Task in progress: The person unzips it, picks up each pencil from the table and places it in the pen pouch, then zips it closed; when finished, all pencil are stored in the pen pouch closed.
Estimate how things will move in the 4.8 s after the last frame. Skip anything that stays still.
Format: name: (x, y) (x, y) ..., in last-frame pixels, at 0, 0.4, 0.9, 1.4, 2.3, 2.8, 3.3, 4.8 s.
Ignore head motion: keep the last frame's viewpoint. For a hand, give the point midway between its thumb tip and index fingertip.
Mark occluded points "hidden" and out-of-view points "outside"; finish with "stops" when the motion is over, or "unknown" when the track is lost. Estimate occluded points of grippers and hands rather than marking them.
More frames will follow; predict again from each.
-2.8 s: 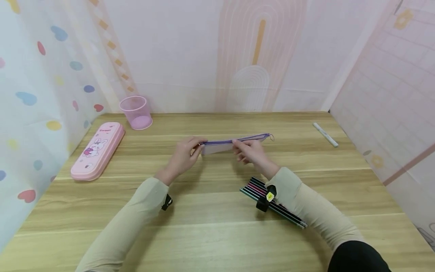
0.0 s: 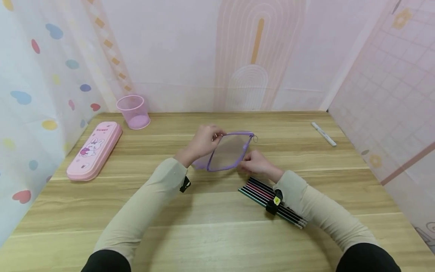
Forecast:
black pencil: (280, 193) (280, 193) (281, 193) (271, 175) (237, 155) (232, 154) hidden hidden
black pencil: (279, 195) (279, 195) (279, 195) (279, 195) hidden hidden hidden (279, 185)
left hand: (214, 136) (214, 138) (215, 140) (212, 140) (218, 141) (225, 144) (222, 142) (217, 143)
right hand: (231, 167) (261, 184) (270, 195) (258, 173) (227, 149) (221, 150) (222, 152) (264, 180)

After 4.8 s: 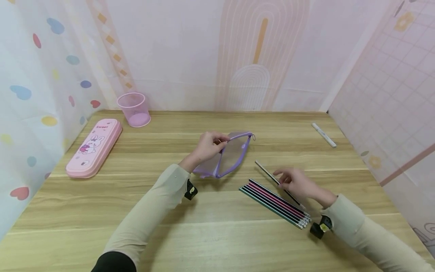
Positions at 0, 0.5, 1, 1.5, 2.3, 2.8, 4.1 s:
black pencil: (280, 185) (258, 155) (245, 156) (234, 156) hidden hidden hidden
dark blue striped pencil: (279, 198) (279, 198) (279, 198) (279, 198) (279, 198) (279, 198) (264, 162)
right hand: (265, 179) (246, 148) (235, 149) (226, 147) (240, 167) (269, 201) (254, 162)

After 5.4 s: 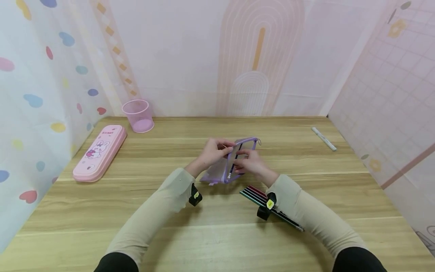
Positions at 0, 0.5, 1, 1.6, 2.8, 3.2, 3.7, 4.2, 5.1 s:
red striped pencil: (260, 193) (260, 193) (276, 202) (275, 202) (253, 173) (245, 164) (235, 167) hidden hidden
red striped pencil: (259, 195) (259, 195) (259, 195) (259, 195) (259, 195) (259, 195) (259, 195) (259, 195) (279, 210)
right hand: (225, 156) (237, 168) (267, 204) (271, 207) (245, 166) (238, 158) (228, 160) (230, 161) (266, 212)

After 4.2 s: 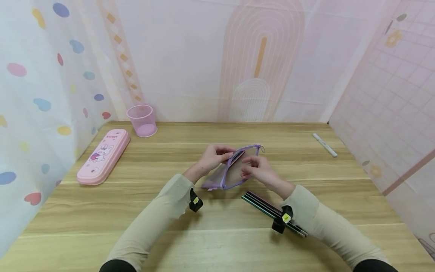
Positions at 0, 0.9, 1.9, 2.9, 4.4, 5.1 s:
red striped pencil: (276, 209) (279, 211) (285, 190) (260, 172) hidden hidden
right hand: (232, 165) (267, 216) (268, 193) (244, 170) (264, 217) (266, 209)

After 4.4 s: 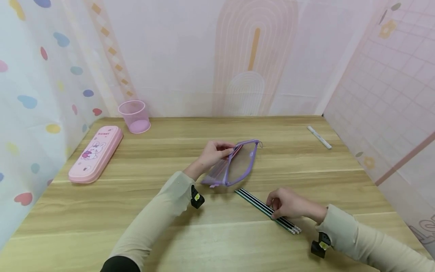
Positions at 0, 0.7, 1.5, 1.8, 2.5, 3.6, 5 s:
dark blue striped pencil: (268, 210) (271, 208) (259, 170) (250, 163) (240, 155) hidden hidden
black pencil: (270, 209) (270, 209) (270, 209) (270, 209) (270, 209) (275, 198) (254, 167)
right hand: (259, 211) (261, 204) (246, 166) (237, 160) (233, 157) (264, 197) (242, 159)

